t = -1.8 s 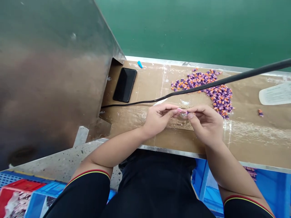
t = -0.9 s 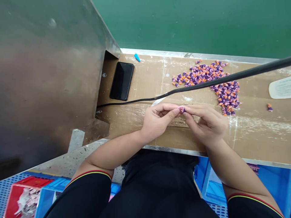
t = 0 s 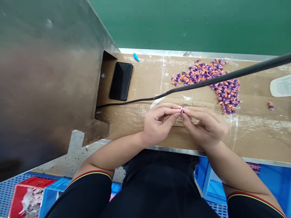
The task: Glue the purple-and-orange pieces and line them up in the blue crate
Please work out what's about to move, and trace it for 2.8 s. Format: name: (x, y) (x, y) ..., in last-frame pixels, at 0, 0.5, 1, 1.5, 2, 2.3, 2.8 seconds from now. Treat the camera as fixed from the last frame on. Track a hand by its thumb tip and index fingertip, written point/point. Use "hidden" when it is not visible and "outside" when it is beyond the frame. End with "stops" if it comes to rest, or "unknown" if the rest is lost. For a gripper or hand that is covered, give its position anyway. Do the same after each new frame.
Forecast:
purple-and-orange piece: (182, 111) (183, 111) (185, 108) (186, 108) (220, 125) (240, 138) (274, 158)
small pink piece: (181, 110) (182, 110) (184, 106) (184, 107) (217, 123) (237, 135) (267, 154)
left hand: (180, 115)/(183, 114) (180, 118)/(186, 114) (182, 126)/(189, 105) (181, 128)/(188, 105) (177, 121)/(181, 99) (179, 121)/(183, 103) (179, 116)/(179, 99)
right hand: (183, 113)/(182, 114) (183, 114)/(183, 114) (184, 112)/(184, 111) (185, 111)/(184, 110) (219, 125)/(215, 125) (218, 138)/(211, 135) (256, 154)/(255, 151)

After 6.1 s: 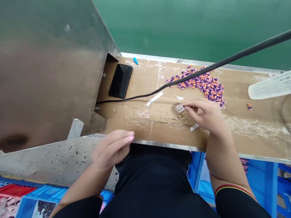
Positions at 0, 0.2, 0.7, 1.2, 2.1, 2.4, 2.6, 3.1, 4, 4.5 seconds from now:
purple-and-orange piece: (183, 106) (182, 106) (182, 104) (179, 104) (175, 104) (175, 104) (175, 104) (175, 105) (179, 103) hidden
small pink piece: (132, 135) (170, 117) (169, 102) (173, 103) (172, 102) (172, 103) (172, 103) (173, 104) (177, 103) hidden
left hand: (130, 139)/(131, 139) (167, 119)/(169, 119) (171, 100)/(168, 103) (174, 104)/(172, 105) (174, 103)/(174, 104) (174, 104)/(174, 105) (174, 105)/(175, 106) (173, 110)/(177, 108) (174, 112)/(177, 103) (168, 109)/(171, 102)
right hand: (186, 106)/(183, 107) (186, 108)/(182, 109) (184, 105)/(181, 105) (180, 104)/(180, 105) (175, 106)/(173, 105) (174, 106)/(172, 106) (174, 106)/(173, 106) (174, 108)/(173, 108) (179, 107)/(177, 104) (203, 133)/(199, 135)

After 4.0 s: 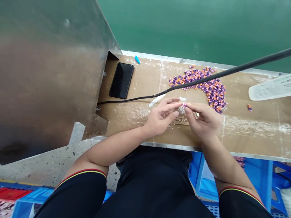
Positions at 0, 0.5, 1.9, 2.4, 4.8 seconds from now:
purple-and-orange piece: (185, 105) hidden (204, 160) (206, 161) hidden
left hand: (180, 114)/(183, 105) (173, 110)/(177, 104) (176, 110)/(174, 104) (176, 109)/(173, 104) unknown
right hand: (185, 109)/(183, 106) (206, 134)/(202, 136) (205, 162)/(203, 160) (203, 159)/(202, 159) (191, 108)/(188, 109)

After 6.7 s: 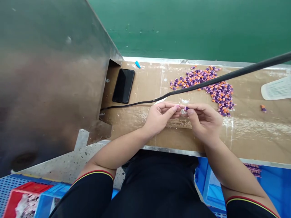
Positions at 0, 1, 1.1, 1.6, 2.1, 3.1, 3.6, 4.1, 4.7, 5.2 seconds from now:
purple-and-orange piece: (186, 109) (181, 109) (181, 110) (181, 111) (185, 111) outside (221, 172) (217, 165) stops
small pink piece: (178, 107) (178, 108) (178, 109) (180, 110) (183, 110) outside hidden hidden hidden hidden
left hand: (183, 106)/(180, 107) (182, 111)/(180, 109) (183, 111)/(181, 110) (180, 115)/(182, 113) (180, 121)/(189, 113) (182, 124)/(187, 111) (183, 122)/(186, 110) (182, 121)/(183, 112) (185, 122)/(182, 113) (184, 122)/(183, 115)
right hand: (188, 109)/(184, 109) (182, 111)/(179, 111) (182, 111)/(178, 112) (181, 114)/(179, 114) (184, 113)/(184, 114) outside (217, 168)/(217, 169) (215, 167)/(213, 166) (215, 166)/(212, 164) (214, 165)/(212, 165)

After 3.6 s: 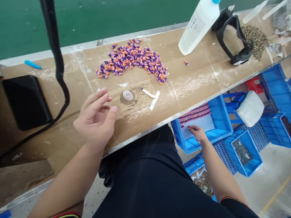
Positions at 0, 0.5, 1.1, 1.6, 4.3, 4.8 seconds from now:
purple-and-orange piece: hidden hidden hidden hidden (133, 80) (124, 95)
left hand: (118, 108)/(106, 95) (119, 108)/(111, 98) (123, 108)/(114, 101) (123, 108)/(115, 101) unknown
right hand: (186, 127)/(187, 128) (186, 127)/(185, 127) (186, 126)/(184, 127) (185, 126)/(184, 127) (130, 78)/(129, 78) (126, 94)/(125, 98)

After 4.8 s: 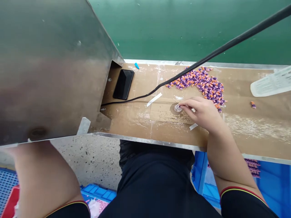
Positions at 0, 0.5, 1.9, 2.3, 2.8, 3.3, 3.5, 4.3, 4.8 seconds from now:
purple-and-orange piece: (180, 106) (184, 105) (173, 101) (172, 102) (170, 102) (169, 102) (169, 102) (172, 102) (172, 101)
small pink piece: hidden (125, 123) (167, 101) (167, 101) (165, 100) (166, 100) (166, 101) (170, 101) (171, 100)
right hand: (182, 106)/(178, 107) (186, 106)/(185, 107) (173, 103)/(174, 102) (173, 105)/(172, 104) (171, 105)/(168, 102) (170, 106)/(167, 102) (170, 105)/(166, 104) (171, 105)/(167, 105) (173, 105)/(170, 103)

